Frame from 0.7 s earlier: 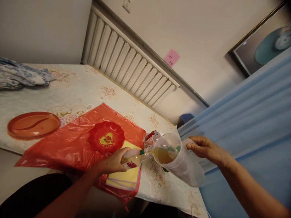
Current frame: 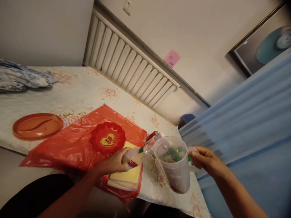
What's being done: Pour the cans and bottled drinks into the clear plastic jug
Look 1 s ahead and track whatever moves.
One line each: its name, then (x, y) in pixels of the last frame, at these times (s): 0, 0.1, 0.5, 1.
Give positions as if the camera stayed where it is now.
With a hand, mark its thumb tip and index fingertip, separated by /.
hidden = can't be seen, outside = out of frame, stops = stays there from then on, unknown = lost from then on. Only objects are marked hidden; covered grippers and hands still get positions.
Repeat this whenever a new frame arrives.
clear plastic jug: (175, 165) (173, 164) (159, 144) (124, 125)
clear bottle with red and white label: (134, 156) (134, 156) (131, 161) (130, 163)
right hand: (191, 151)/(194, 161) (191, 153)/(192, 161) (179, 138)/(176, 141) (143, 126)/(144, 132)

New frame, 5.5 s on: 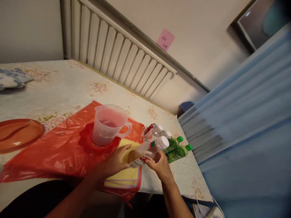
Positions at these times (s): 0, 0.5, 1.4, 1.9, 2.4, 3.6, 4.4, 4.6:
clear bottle with red and white label: (145, 152) (183, 169) (197, 166) (194, 164) (190, 163) (188, 163) (192, 167) (192, 167)
white bottle cap: (164, 142) (205, 164) (217, 163) (212, 160) (206, 159) (204, 159) stops
left hand: (126, 163)/(131, 145) (125, 157)/(127, 152) (127, 156)/(129, 153) (127, 156)/(129, 153) (127, 156)/(129, 154) (127, 156)/(129, 154) (126, 157)/(129, 155) (132, 154)/(131, 144)
right hand: (145, 160)/(148, 149) (178, 174)/(179, 165) (190, 167)/(190, 161) (187, 168)/(188, 160) (180, 170)/(181, 165) (180, 172)/(181, 165) (169, 179)/(167, 173) (161, 173)/(159, 163)

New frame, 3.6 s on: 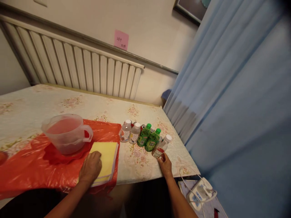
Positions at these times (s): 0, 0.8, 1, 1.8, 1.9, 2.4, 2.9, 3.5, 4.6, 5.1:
clear bottle with red and white label: (161, 147) (160, 149) (160, 149) (160, 149) (160, 149) (160, 149) (160, 149) (161, 148) (130, 162) (99, 139)
white bottle cap: (168, 139) (168, 140) (168, 140) (168, 140) (168, 140) (168, 140) (168, 140) (168, 139) (125, 153) (50, 170)
left hand: (98, 159)/(102, 156) (97, 159)/(101, 156) (100, 155)/(99, 146) (98, 162)/(98, 144) (98, 162)/(98, 144) (98, 164)/(99, 146) (99, 164)/(100, 146) (109, 164)/(113, 158) (127, 156)/(132, 145) (62, 161)/(70, 158)
right hand: (159, 158)/(161, 151) (145, 167)/(145, 162) (131, 164)/(131, 155) (116, 157)/(121, 140) (116, 157)/(122, 140) (117, 157)/(122, 140) (119, 158)/(123, 141) (158, 156)/(164, 152) (129, 169)/(132, 154) (104, 147)/(106, 135)

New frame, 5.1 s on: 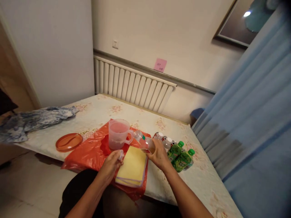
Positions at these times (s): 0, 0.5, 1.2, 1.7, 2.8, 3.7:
clear bottle with red and white label: (146, 143) (140, 126) (135, 118) (131, 116) (139, 147) (142, 161)
white bottle cap: (121, 156) (112, 167) (111, 166) (111, 166) (115, 138) (137, 146)
left hand: (122, 152)/(123, 152) (113, 165)/(115, 163) (113, 165)/(116, 163) (113, 165)/(116, 163) (119, 140)/(119, 135) (135, 150)/(139, 139)
right hand: (146, 151)/(149, 141) (145, 128)/(143, 122) (137, 116)/(135, 115) (132, 117)/(129, 116) (139, 152)/(138, 142) (139, 169)/(141, 151)

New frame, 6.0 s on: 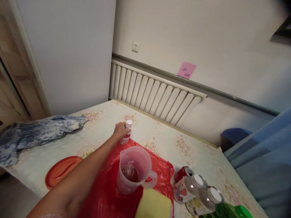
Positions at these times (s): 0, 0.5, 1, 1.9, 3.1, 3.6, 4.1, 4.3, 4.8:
green tea bottle: (231, 213) (231, 213) (231, 213) outside outside (175, 203) (166, 158) (164, 154) (165, 149)
green bottle cap: (243, 212) (243, 212) (243, 212) (247, 213) outside outside outside outside outside
left hand: (129, 129)/(127, 127) (128, 132)/(125, 125) (106, 151)/(104, 147) outside outside outside outside outside outside

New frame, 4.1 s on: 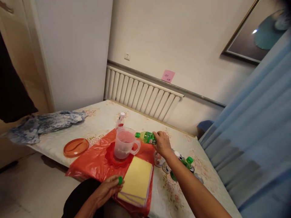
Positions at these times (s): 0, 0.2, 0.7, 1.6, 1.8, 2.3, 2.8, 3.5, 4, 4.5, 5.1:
green tea bottle: (148, 138) (147, 136) (148, 131) (146, 125) (146, 126) (146, 139) (144, 166) (142, 170) (131, 174) (102, 155) (112, 128)
green bottle cap: (121, 180) (121, 179) (122, 179) (122, 179) (122, 179) (122, 165) (131, 157) (129, 161) (122, 162) (97, 138) (113, 118)
left hand: (120, 179)/(122, 178) (121, 177)/(122, 177) (120, 177)/(121, 178) (121, 178)/(122, 177) (121, 178)/(122, 177) (123, 168)/(124, 161) (133, 163)/(135, 156) (133, 167)/(138, 163) (129, 170)/(133, 162) (99, 141)/(103, 137) (113, 119)/(115, 117)
right hand: (155, 142)/(153, 132) (155, 137)/(151, 130) (152, 128)/(148, 126) (142, 126)/(142, 123) (143, 126)/(142, 123) (150, 146)/(148, 136) (149, 175)/(146, 161) (149, 182)/(147, 166) (135, 189)/(136, 170) (138, 174)/(140, 162) (137, 175)/(135, 172)

